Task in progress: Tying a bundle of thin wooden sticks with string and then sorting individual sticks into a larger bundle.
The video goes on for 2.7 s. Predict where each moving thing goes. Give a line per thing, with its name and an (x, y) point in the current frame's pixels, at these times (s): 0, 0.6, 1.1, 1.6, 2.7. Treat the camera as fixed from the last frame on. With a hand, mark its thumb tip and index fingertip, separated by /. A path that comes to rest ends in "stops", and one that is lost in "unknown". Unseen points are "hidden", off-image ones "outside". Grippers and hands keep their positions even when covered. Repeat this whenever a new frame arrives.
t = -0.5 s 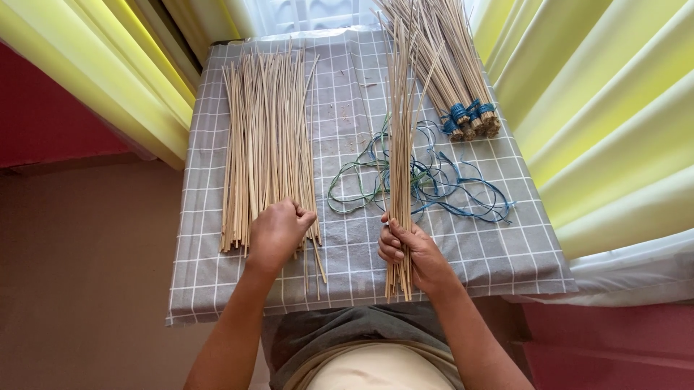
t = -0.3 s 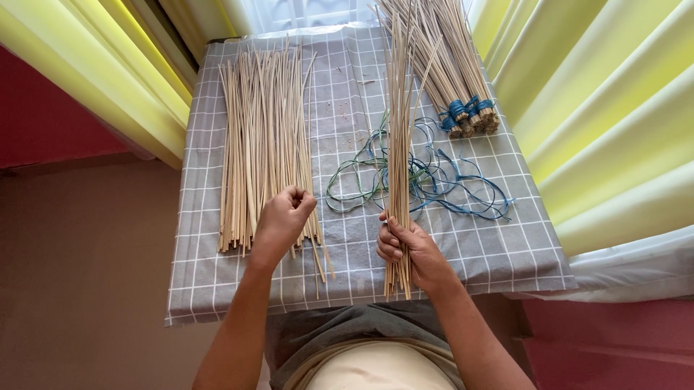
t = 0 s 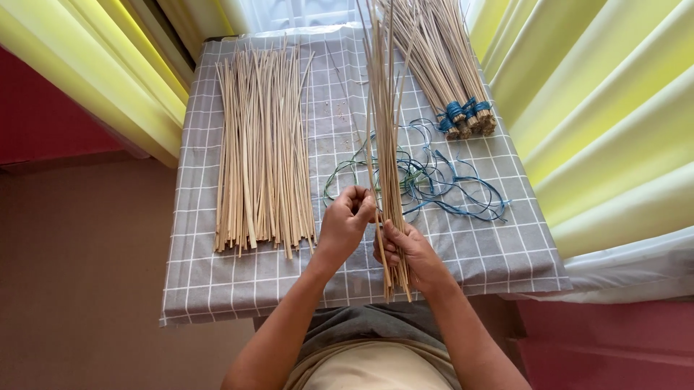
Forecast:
thin wooden stick: hidden hidden hidden (318, 151) (381, 138)
left hand: (371, 199)/(375, 203) (324, 256)/(296, 259) (310, 257)/(300, 264) (341, 231)/(341, 227) (383, 256)/(374, 257)

